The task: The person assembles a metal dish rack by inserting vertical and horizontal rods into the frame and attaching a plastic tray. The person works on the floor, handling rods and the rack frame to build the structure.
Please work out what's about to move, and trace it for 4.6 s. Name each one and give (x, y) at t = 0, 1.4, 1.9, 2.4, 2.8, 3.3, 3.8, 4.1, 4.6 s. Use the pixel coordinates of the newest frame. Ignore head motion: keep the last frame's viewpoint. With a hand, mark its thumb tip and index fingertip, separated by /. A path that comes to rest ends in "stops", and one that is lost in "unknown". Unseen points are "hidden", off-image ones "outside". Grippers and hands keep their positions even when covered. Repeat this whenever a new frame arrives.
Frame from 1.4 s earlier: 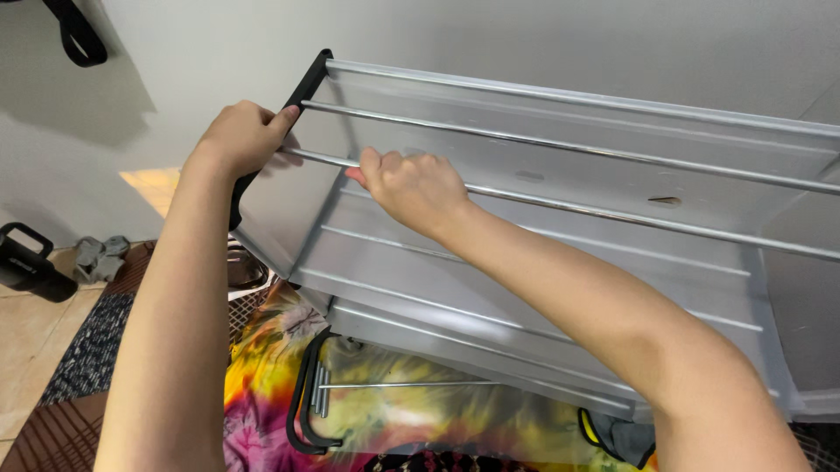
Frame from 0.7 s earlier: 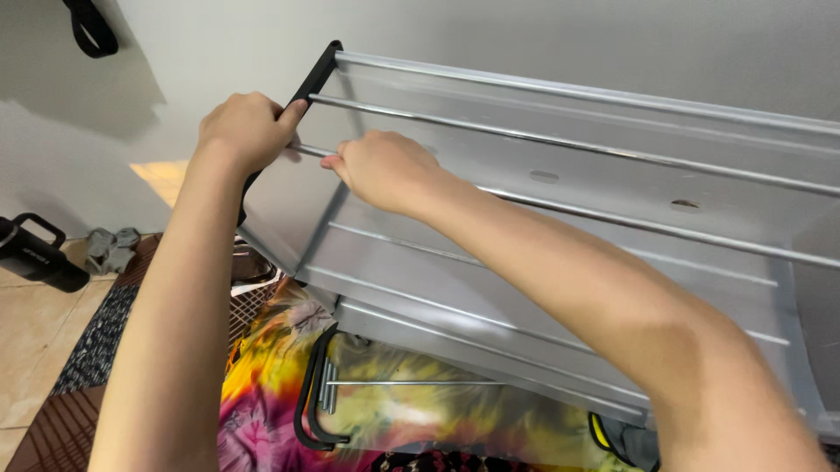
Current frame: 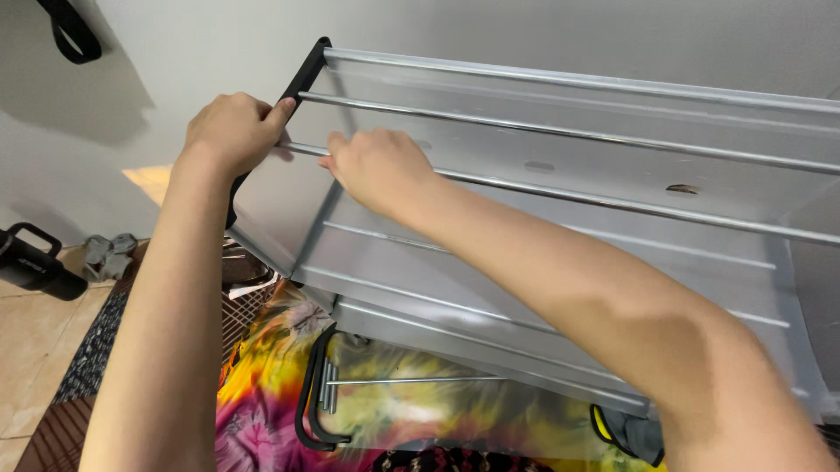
long silver metal rod: (564, 195) (632, 148) (553, 152) (538, 150) (535, 152) (568, 152) (561, 156) (562, 151) (568, 139)
left hand: (290, 102)/(284, 141) (419, 111)/(399, 88) (814, 250)/outside outside/(835, 217) outside/(837, 216) (688, 204)/(611, 159) (582, 167)/(545, 165) (460, 146)/(431, 134) (348, 101)/(310, 107)
right hand: (317, 164)/(350, 160) (561, 193)/(574, 158) outside outside outside outside outside outside outside

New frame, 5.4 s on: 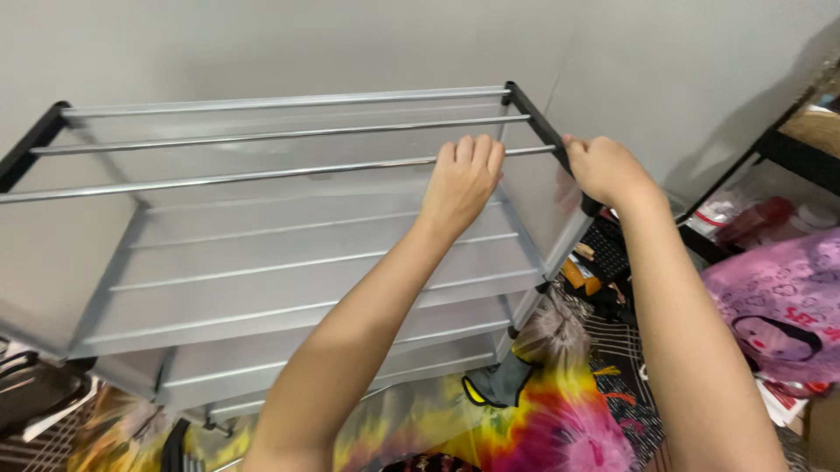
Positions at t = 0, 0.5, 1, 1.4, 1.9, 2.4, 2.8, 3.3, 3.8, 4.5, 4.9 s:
long silver metal rod: (276, 173) (271, 173) (271, 177) (274, 174) (274, 172) (268, 171) (296, 173) (312, 178) (301, 170) (306, 166) (299, 164)
left hand: (498, 174)/(488, 151) (477, 158)/(478, 163) (488, 174)/(463, 156) (505, 157)/(459, 174) (518, 172)/(504, 156) (534, 155)/(489, 175) (517, 166)/(477, 159) (518, 167)/(472, 174) (529, 158)/(506, 154) (533, 157)/(513, 145) (526, 156)/(499, 150)
right hand: (570, 138)/(577, 161) (569, 139)/(570, 159) (569, 139)/(574, 161) (571, 141)/(576, 169) (570, 140)/(574, 162) (572, 142)/(569, 155) (575, 144)/(567, 153) (560, 140)/(556, 160) (560, 137)/(560, 134) (564, 136)/(568, 156) (564, 139)/(565, 159)

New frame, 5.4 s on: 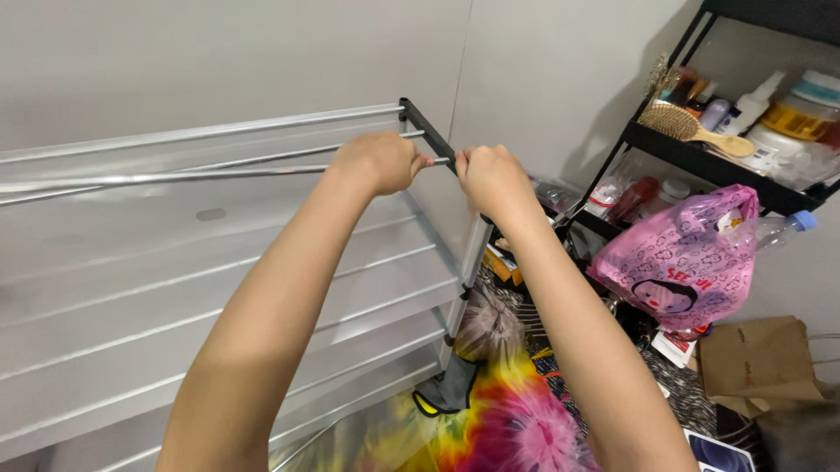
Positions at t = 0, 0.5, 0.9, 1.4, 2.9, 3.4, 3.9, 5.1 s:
metal rack frame with black brackets: (217, 288) (217, 288) (218, 294) (225, 293) (170, 290) (183, 287) (192, 289) (174, 271)
long silver metal rod: (184, 176) (191, 200) (182, 230) (182, 233) (182, 233) (168, 283) (167, 276) (179, 375)
left hand: (433, 161)/(407, 175) (428, 178)/(415, 160) (443, 190)/(427, 189) outside unknown
right hand: (459, 152)/(464, 168) (462, 151)/(467, 172) (464, 168)/(476, 190) (458, 172)/(479, 178) (431, 174)/(429, 174) (433, 174)/(431, 186) (432, 175)/(430, 189) (419, 161)/(423, 166)

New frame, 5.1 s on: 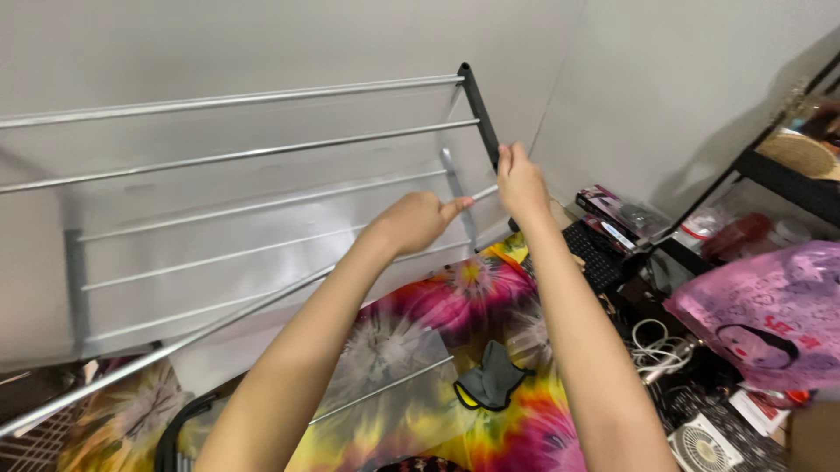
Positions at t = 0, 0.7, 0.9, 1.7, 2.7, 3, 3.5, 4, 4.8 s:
metal rack frame with black brackets: (262, 216) (258, 202) (268, 199) (274, 208) (320, 200) (301, 196) stops
long silver metal rod: (249, 311) (298, 292) (313, 296) (204, 396) (220, 368) (248, 399) (318, 401) (338, 402) (310, 412)
left hand: (465, 200)/(424, 233) (331, 249)/(318, 264) (337, 258)/(338, 275) (289, 306)/(290, 262) (345, 298)/(331, 281) (394, 356)/(388, 352) (253, 439)/(245, 424) (241, 449)/(240, 430) (248, 434)/(242, 412)
right hand: (505, 146)/(507, 153) (474, 176)/(486, 140) (473, 197)/(486, 160) (507, 199)/(514, 159) (507, 165)/(527, 131) (388, 347)/(404, 346) (432, 356)/(431, 344) (440, 366)/(432, 346) (404, 352)/(407, 335)

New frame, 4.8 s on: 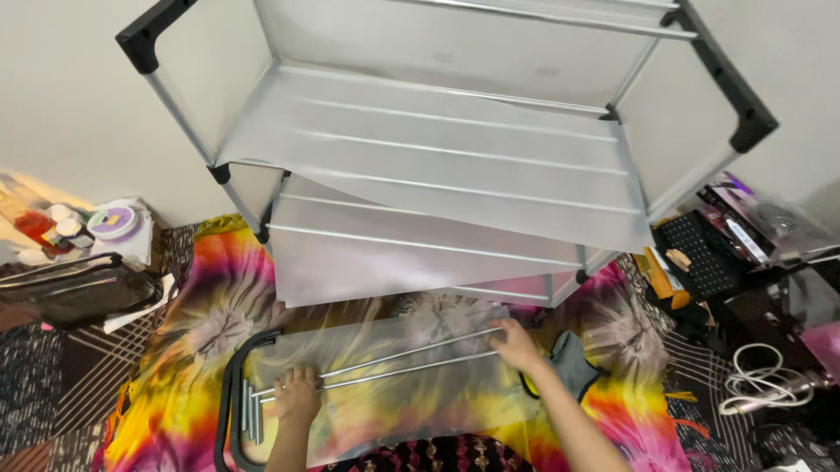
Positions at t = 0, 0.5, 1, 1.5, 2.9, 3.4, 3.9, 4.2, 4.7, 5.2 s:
long silver metal rod: (383, 375) (401, 376) stops
translucent plastic sheet: (440, 153) (440, 153) (460, 161) (467, 191) (441, 223) (438, 218) (433, 220) (433, 224) (418, 267) (404, 363)
translucent plastic sheet: (407, 249) (407, 249) (407, 249) (407, 249) hidden hidden (426, 231) (426, 231) (410, 265) (397, 353)
left hand: (316, 381)/(312, 359) (371, 257)/(384, 279) (306, 159)/(318, 174) (294, 219)/(281, 194) (312, 250)/(301, 234) (322, 260)/(341, 295) (319, 251)/(318, 253) (305, 263)/(316, 254) (280, 315)/(285, 304) (253, 426)/(249, 415)
right hand: (484, 336)/(488, 318) (585, 227)/(549, 232) (577, 214)/(561, 212) (594, 258)/(604, 229) (553, 267)/(558, 253) (554, 252)/(546, 277) (534, 258)/(528, 262) (540, 266)/(535, 264) (541, 291)/(540, 290) (539, 386)/(551, 353)

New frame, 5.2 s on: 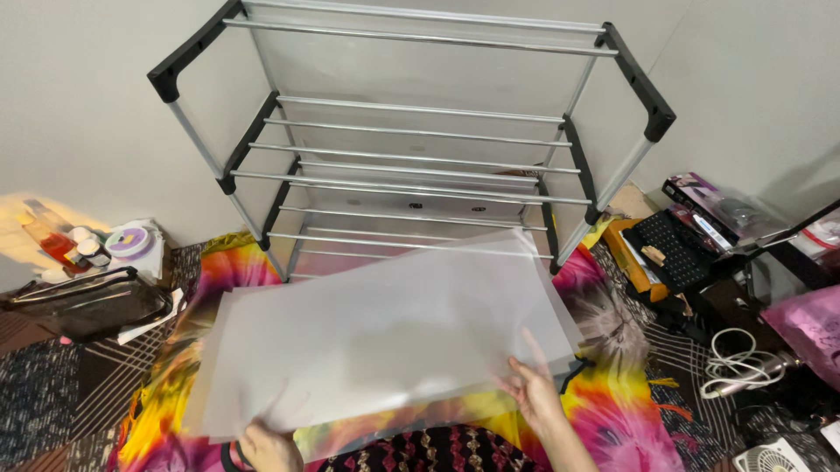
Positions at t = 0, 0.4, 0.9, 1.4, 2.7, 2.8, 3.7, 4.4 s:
translucent plastic sheet: (383, 338) (373, 359) (412, 291) (418, 249) (412, 268) (415, 276) (362, 379) (376, 334)
translucent plastic sheet: (383, 341) (373, 362) (412, 293) (418, 251) (412, 270) (415, 279) (362, 382) (376, 337)
left hand: (255, 417)/(252, 408) (238, 415)/(250, 402) (300, 329)/(300, 310) (339, 284)/(339, 287) (326, 294)/(329, 289) (319, 295)/(321, 291) (250, 430)/(238, 412) (285, 371)/(268, 364)
right hand: (515, 365)/(526, 335) (503, 401)/(504, 397) (520, 345)/(529, 327) (496, 281)/(495, 280) (501, 300)/(497, 298) (502, 313)/(498, 310) (477, 391)/(473, 390) (479, 344)/(480, 338)

